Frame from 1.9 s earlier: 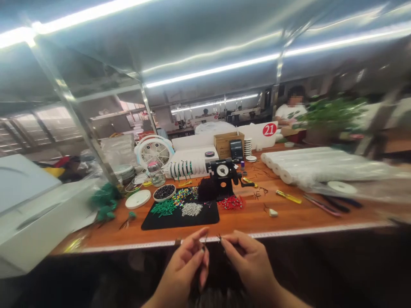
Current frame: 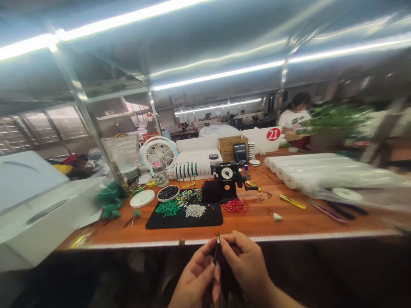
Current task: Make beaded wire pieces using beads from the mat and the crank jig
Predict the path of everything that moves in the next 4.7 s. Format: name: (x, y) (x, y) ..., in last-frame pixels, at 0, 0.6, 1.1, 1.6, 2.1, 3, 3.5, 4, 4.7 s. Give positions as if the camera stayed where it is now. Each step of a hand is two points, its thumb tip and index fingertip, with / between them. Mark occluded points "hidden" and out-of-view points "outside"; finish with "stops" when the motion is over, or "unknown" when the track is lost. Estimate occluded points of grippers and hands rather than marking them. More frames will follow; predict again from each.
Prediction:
dark beaded cord piece: (218, 240) (218, 240) (218, 241) (218, 241) (216, 241) (214, 249) (216, 251) (216, 251) (218, 255)
left hand: (216, 265)/(217, 242) (215, 265)/(215, 242) (216, 268)/(216, 243) (216, 264)/(214, 243) (212, 259)/(212, 241) (211, 250)/(215, 237) (215, 251)/(214, 259) (215, 251)/(213, 259) (217, 253)/(215, 262)
right hand: (221, 240)/(219, 247) (221, 240)/(219, 247) (222, 243)/(219, 248) (222, 243)/(219, 247) (221, 244)/(218, 248) (220, 251)/(221, 263) (221, 254)/(219, 262) (223, 256)/(219, 260) (224, 258)/(224, 271)

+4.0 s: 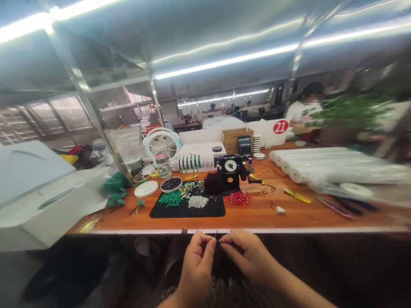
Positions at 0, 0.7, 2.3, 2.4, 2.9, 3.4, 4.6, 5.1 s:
right hand: (224, 245)/(220, 248) (224, 247)/(224, 258) (225, 245)/(221, 251) (225, 245)/(222, 253) (223, 247)/(220, 247) (225, 247)/(222, 252) (225, 246)/(223, 249) (225, 246)/(226, 256)

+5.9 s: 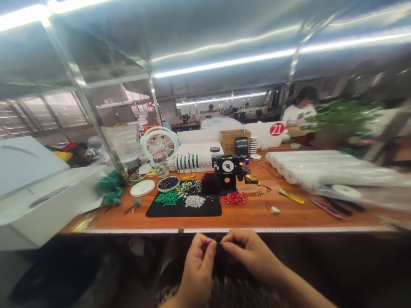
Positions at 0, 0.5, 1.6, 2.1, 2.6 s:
right hand: (223, 245)/(223, 252) (223, 243)/(222, 250) (225, 244)/(226, 256) (225, 237)/(229, 248) (235, 228)/(228, 226)

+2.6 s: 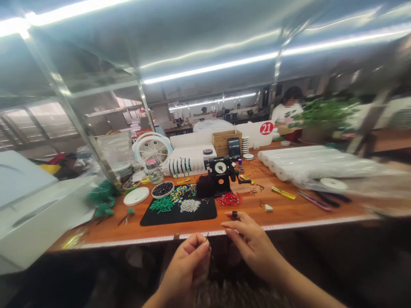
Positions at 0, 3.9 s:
dark blue-handled pliers: (331, 198) (230, 251)
right hand: (228, 232)/(221, 230) (238, 279)/(237, 283)

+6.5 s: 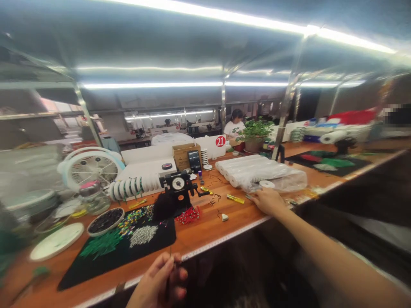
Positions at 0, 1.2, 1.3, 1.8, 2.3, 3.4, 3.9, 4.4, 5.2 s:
dark beaded cord piece: (175, 267) (209, 222) (209, 219) (212, 204) (212, 201) stops
dark blue-handled pliers: (258, 193) (271, 199) stops
pink-handled thread snips: (252, 199) (215, 221) (216, 218) (233, 204) hidden (244, 207) stops
yellow lighter: (236, 198) (236, 198) (236, 198) (236, 198) (224, 187) (220, 192) (219, 193) (219, 192) (229, 184)
left hand: (178, 258)/(176, 257) (210, 216)/(203, 223) (212, 213)/(205, 220) (216, 193)/(213, 194) (212, 190)/(210, 194) (217, 187)/(216, 192) (218, 187)/(215, 193) (218, 188)/(216, 193) (217, 190)/(213, 195)
right hand: (254, 196)/(259, 196) (217, 216)/(221, 236) (217, 213)/(221, 232) (234, 204)/(236, 209) (223, 191)/(223, 192) (221, 189)/(218, 196) (221, 189)/(218, 196) (221, 189)/(218, 197) (226, 185)/(227, 189)

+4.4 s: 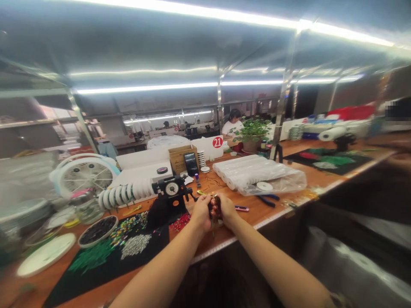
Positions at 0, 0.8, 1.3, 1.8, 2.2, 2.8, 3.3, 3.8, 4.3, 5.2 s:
dark beaded cord piece: (212, 208) (209, 207) (196, 234) (174, 284) (172, 288) (182, 288) (173, 303) outside hidden hidden
yellow lighter: (214, 198) (224, 189) (236, 206) stops
left hand: (213, 194)/(211, 199) (211, 197)/(207, 202) (194, 226)/(193, 235) (172, 275)/(168, 290) (168, 281)/(167, 296) (72, 290)/(80, 284) (73, 283)/(81, 272) outside outside outside
right hand: (216, 195)/(213, 203) (222, 190)/(223, 194) (202, 235)/(201, 235) (179, 285)/(181, 293) (177, 284)/(181, 296) (182, 285)/(187, 295) (171, 306)/outside outside outside/(157, 282) (166, 281)/(180, 307)

